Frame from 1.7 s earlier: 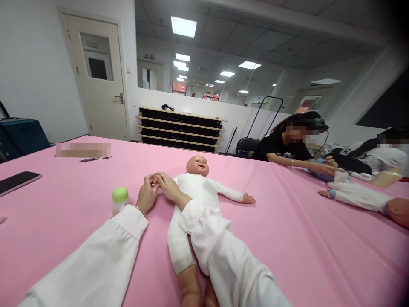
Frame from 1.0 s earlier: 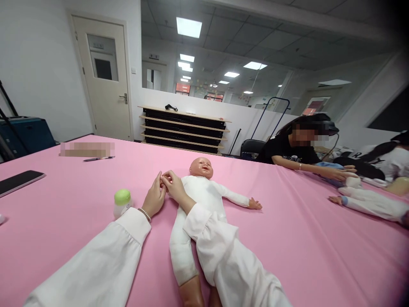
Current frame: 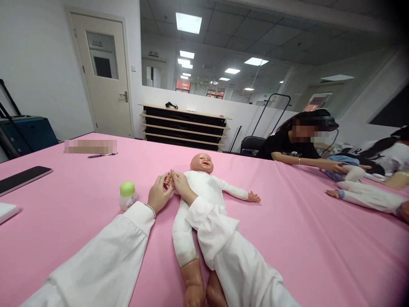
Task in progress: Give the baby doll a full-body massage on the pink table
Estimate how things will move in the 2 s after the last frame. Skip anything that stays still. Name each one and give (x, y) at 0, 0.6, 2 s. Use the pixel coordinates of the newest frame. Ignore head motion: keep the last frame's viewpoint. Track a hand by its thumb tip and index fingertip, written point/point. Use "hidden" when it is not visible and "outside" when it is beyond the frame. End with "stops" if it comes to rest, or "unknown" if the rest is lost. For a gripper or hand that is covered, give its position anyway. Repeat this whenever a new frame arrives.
left hand: (170, 183)/(170, 173) (146, 178)/(147, 177) (194, 281)/(206, 259)
right hand: (169, 170)/(166, 180) outside/(167, 280) (189, 286)/(175, 268)

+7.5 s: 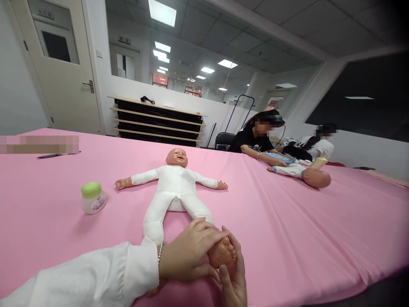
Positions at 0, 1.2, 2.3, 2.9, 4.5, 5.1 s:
left hand: (223, 275)/(230, 235) (224, 260)/(216, 253) (219, 279)/(228, 251) (217, 267)/(215, 260) (215, 279)/(210, 275) (212, 277)/(218, 283)
right hand: (227, 261)/(227, 235) (205, 249)/(211, 227) unknown

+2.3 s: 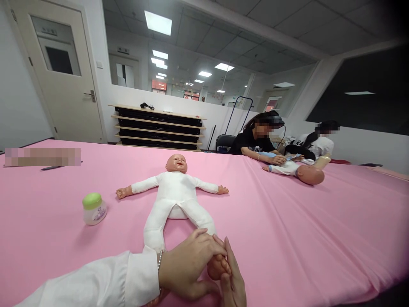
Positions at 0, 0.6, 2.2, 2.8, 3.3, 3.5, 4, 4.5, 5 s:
left hand: (220, 292)/(228, 262) (219, 279)/(216, 272) (217, 292)/(212, 287) (214, 289)/(221, 296) unknown

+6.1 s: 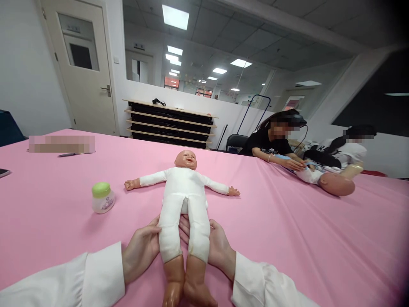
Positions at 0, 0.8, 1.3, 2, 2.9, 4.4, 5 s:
left hand: (165, 228)/(173, 205) (170, 232)/(184, 217) (171, 231)/(184, 219) stops
right hand: (199, 220)/(179, 213) (193, 217)/(181, 220) (193, 218)/(184, 220) stops

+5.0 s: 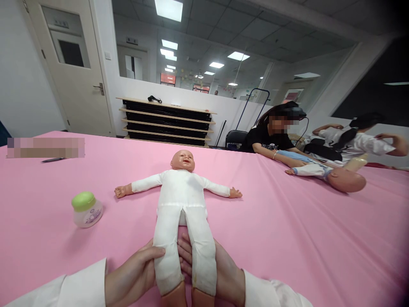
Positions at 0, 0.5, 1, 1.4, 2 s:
left hand: (168, 249)/(181, 229) (168, 248)/(182, 229) (169, 248)/(182, 229) (165, 238)/(185, 236) (166, 254)/(189, 254)
right hand: (192, 230)/(181, 234) (191, 229)/(182, 236) (191, 230)/(182, 236) (200, 234)/(181, 231) (196, 227)/(181, 227)

